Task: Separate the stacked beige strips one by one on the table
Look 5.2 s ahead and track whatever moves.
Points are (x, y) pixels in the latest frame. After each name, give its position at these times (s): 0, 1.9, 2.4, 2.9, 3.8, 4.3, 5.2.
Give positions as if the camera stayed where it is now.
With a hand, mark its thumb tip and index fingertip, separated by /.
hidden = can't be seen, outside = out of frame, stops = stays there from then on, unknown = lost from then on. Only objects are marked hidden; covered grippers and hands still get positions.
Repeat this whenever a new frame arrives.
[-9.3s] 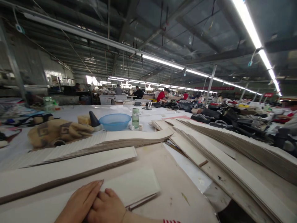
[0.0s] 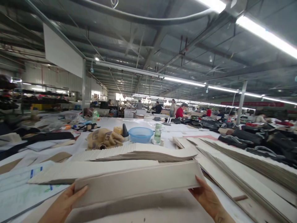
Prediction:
stack of beige strips: (138, 182) (143, 188) (152, 188) (145, 189) (140, 193) (140, 195) (134, 197)
right hand: (195, 176)/(193, 173) (131, 204)/(140, 191) (152, 210)/(142, 192) (144, 184)/(141, 175) (145, 182)/(144, 183) (141, 194)/(141, 179) (140, 212)/(134, 183)

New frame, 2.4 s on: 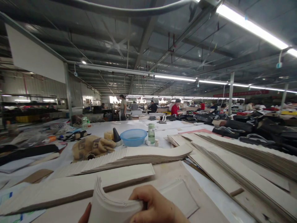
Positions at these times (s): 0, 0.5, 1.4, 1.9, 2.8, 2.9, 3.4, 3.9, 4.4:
stack of beige strips: (135, 206) (134, 203) (128, 209) (130, 209) (123, 213) (123, 213) (123, 211) (124, 210) (128, 218)
right hand: outside/(123, 213) (130, 198)/(129, 186) (134, 194)/(134, 195) (132, 208)/(132, 188) outside/(124, 195) outside/(125, 197) (138, 221)/(124, 202) outside/(122, 202) outside/(122, 206)

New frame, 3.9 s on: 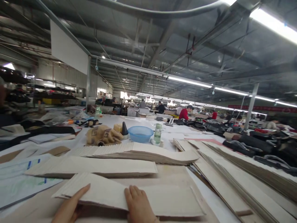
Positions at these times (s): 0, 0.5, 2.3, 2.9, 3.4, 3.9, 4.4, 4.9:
stack of beige strips: (128, 196) (131, 204) (126, 202) (126, 202) (126, 202) (130, 200) (129, 201) (128, 201)
left hand: (90, 184)/(87, 181) (58, 176)/(56, 174) (62, 166)/(59, 165) unknown
right hand: (129, 210)/(126, 189) (120, 217)/(127, 193) (125, 218)/(128, 195) (124, 218)/(128, 195) (121, 219)/(127, 194) (126, 202)/(127, 193) (125, 202)/(129, 187) (133, 186)/(136, 186)

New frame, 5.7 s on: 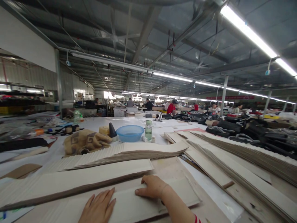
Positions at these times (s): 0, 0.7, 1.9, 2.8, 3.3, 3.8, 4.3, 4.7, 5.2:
stack of beige strips: (126, 204) (117, 200) (118, 199) (118, 199) (118, 199) (118, 200) (129, 198) (130, 187) (128, 169)
left hand: (110, 206)/(115, 196) (104, 207)/(104, 188) (105, 207)/(104, 192) (106, 207)/(105, 192) (106, 206)/(105, 191) (107, 205)/(106, 192) (105, 198)/(103, 193) (100, 183)/(92, 190) (97, 163)/(93, 162)
right hand: (135, 194)/(141, 186) (121, 209)/(129, 190) (126, 205)/(134, 192) (126, 205)/(134, 192) (127, 204)/(134, 192) (127, 204)/(134, 192) (146, 187)/(148, 182) (151, 176)/(152, 172) (139, 159)/(142, 158)

